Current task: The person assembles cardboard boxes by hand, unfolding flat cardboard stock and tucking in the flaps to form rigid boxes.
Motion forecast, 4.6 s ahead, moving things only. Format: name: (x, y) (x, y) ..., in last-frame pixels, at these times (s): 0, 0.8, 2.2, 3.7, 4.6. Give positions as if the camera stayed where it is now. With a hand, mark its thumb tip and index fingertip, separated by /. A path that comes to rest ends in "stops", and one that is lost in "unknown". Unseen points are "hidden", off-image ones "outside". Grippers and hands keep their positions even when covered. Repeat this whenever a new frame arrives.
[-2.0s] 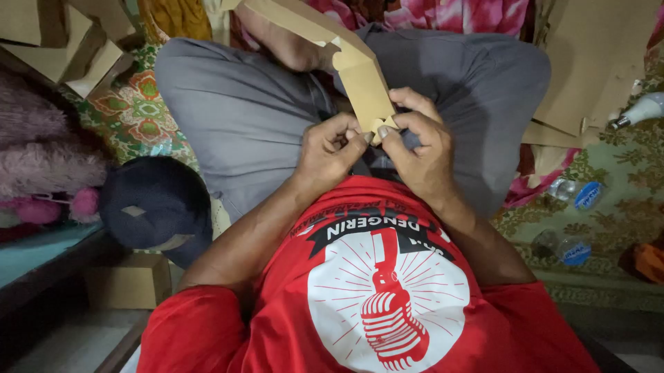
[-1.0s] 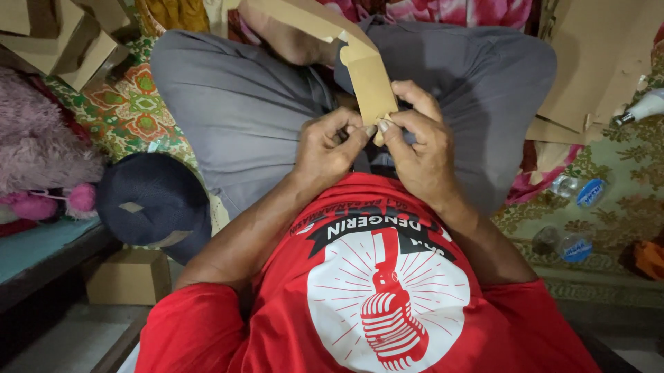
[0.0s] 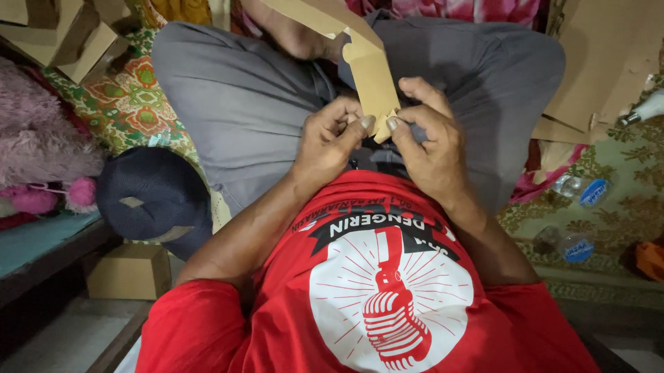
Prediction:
partly folded brown cardboard box: (361, 51) (358, 56) (341, 65) (351, 59) (352, 61)

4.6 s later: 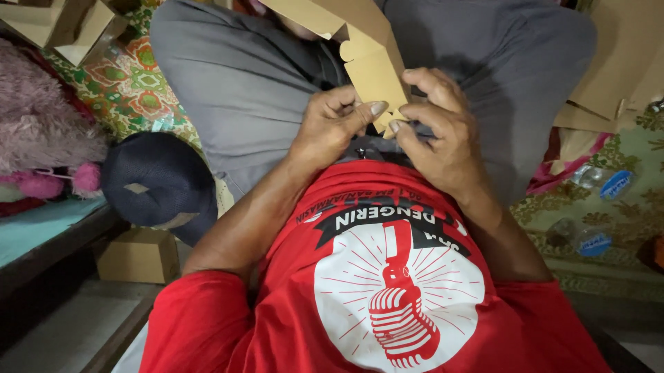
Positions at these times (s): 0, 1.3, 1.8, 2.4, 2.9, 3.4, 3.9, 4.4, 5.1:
partly folded brown cardboard box: (363, 44) (359, 31) (378, 17) (377, 27) (382, 27) (380, 31) (379, 34) (375, 42) (374, 45)
left hand: (382, 106)/(385, 109) (378, 96)/(377, 105) (388, 115)/(392, 104) (388, 120)/(388, 123) (390, 119)/(389, 121) (391, 120)/(390, 126) (388, 116)/(388, 121) (383, 109)/(382, 106) (386, 110)/(387, 108)
right hand: (400, 119)/(403, 115) (403, 115)/(405, 114) (418, 105)/(416, 108) (413, 107)/(415, 111) (415, 108)/(415, 110) (411, 107)/(413, 109) (411, 106)/(412, 109) (406, 113)/(408, 116) (409, 110)/(404, 110)

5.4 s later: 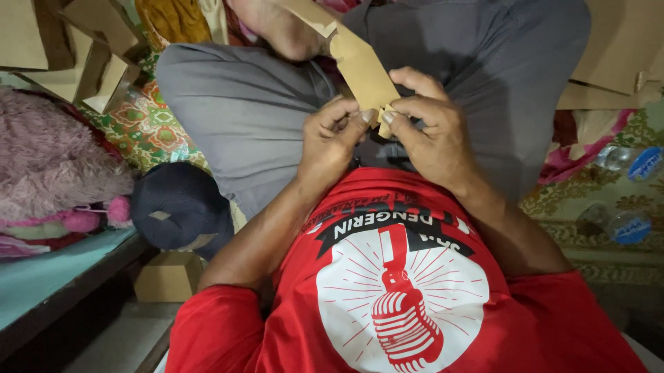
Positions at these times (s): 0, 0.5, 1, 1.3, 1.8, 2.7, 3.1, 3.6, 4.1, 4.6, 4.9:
partly folded brown cardboard box: (351, 54) (350, 54) (352, 57) (351, 60) (344, 66) (341, 67) (337, 69) (335, 66) (338, 70) (351, 63) (354, 62)
left hand: (371, 112)/(373, 116) (371, 120)/(386, 115) (365, 121)/(381, 112) (371, 126)/(384, 113) (378, 132)/(383, 123) (370, 125)/(366, 139) (365, 132)/(366, 139) (363, 126)/(360, 136) (364, 134)/(364, 144) (375, 123)/(383, 116) (372, 116)/(366, 120)
right hand: (392, 112)/(385, 110) (399, 109)/(395, 107) (399, 114)/(403, 116) (397, 117)/(403, 119) (393, 118)/(399, 124) (370, 140)/(384, 90) (377, 141)/(379, 99) (377, 128)/(380, 103) (392, 128)/(396, 119) (395, 122)/(396, 117) (395, 119)/(397, 116)

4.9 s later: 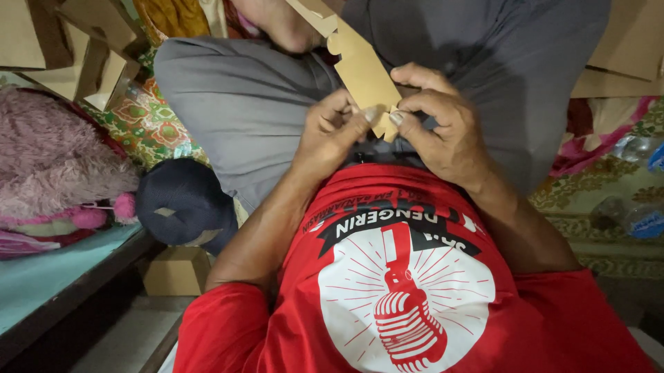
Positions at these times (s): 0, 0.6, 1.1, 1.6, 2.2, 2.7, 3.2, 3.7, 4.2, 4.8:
partly folded brown cardboard box: (352, 54) (356, 56) (348, 40) (342, 34) (337, 42) (334, 42) (331, 45) (329, 49) (325, 51) (323, 54)
left hand: (371, 111)/(366, 115) (370, 107)/(367, 116) (368, 107)/(367, 114) (369, 101)/(370, 113) (373, 103)/(372, 114) (366, 104)/(366, 113) (359, 97)/(360, 109) stops
right hand: (395, 114)/(397, 110) (400, 105)/(401, 109) (394, 105)/(399, 107) (383, 116)/(391, 105) (390, 111)/(394, 105) (396, 106)/(401, 96) (374, 132)/(388, 86) (399, 108)/(395, 93) (391, 105)/(390, 105) (384, 107)/(383, 105)

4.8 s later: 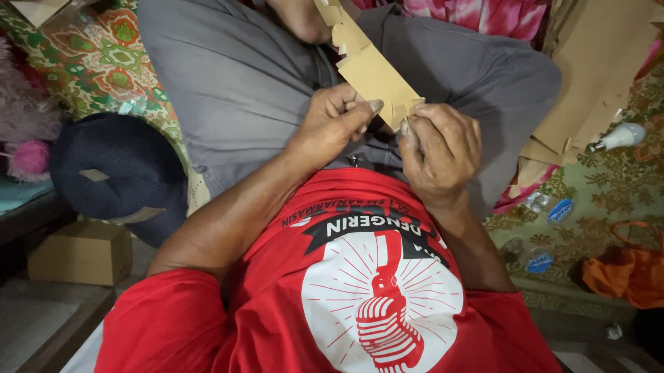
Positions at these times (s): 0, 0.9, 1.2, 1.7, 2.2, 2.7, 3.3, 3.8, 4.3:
partly folded brown cardboard box: (359, 55) (359, 56) (360, 55) (362, 55) (368, 57) (369, 58) stops
left hand: (375, 105)/(370, 118) (380, 110)/(374, 120) (378, 109)/(372, 119) (381, 108)/(365, 124) (384, 114)/(376, 125) (384, 120)/(378, 128) (385, 122)/(379, 131) stops
right hand: (410, 122)/(408, 120) (409, 122)/(410, 121) (415, 122)/(411, 120) (433, 130)/(431, 99) (415, 142)/(417, 125) (412, 119)/(424, 127) (411, 117)/(425, 129) (410, 118)/(422, 130) (408, 128)/(418, 128)

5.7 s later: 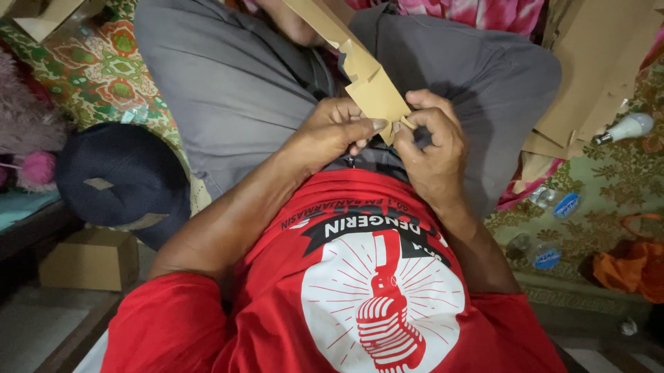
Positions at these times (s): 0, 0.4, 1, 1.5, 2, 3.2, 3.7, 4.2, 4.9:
partly folded brown cardboard box: (360, 63) (363, 63) (359, 63) (353, 66) (347, 61) (352, 51) (350, 57) (343, 58) (330, 43)
left hand: (383, 126)/(377, 132) (385, 124)/(380, 131) (384, 122)/(377, 131) (394, 131)/(395, 119) (390, 130)/(389, 120) (397, 133)/(386, 138) (403, 134)/(397, 129) (396, 144)/(394, 130) (372, 122)/(365, 120)
right hand: (400, 122)/(411, 127) (402, 123)/(408, 130) (406, 123)/(414, 120) (399, 120)/(411, 115) (395, 120)/(404, 121) (399, 123)/(407, 120) (402, 120)/(410, 118) (403, 120)/(407, 121) (361, 155)/(394, 95)

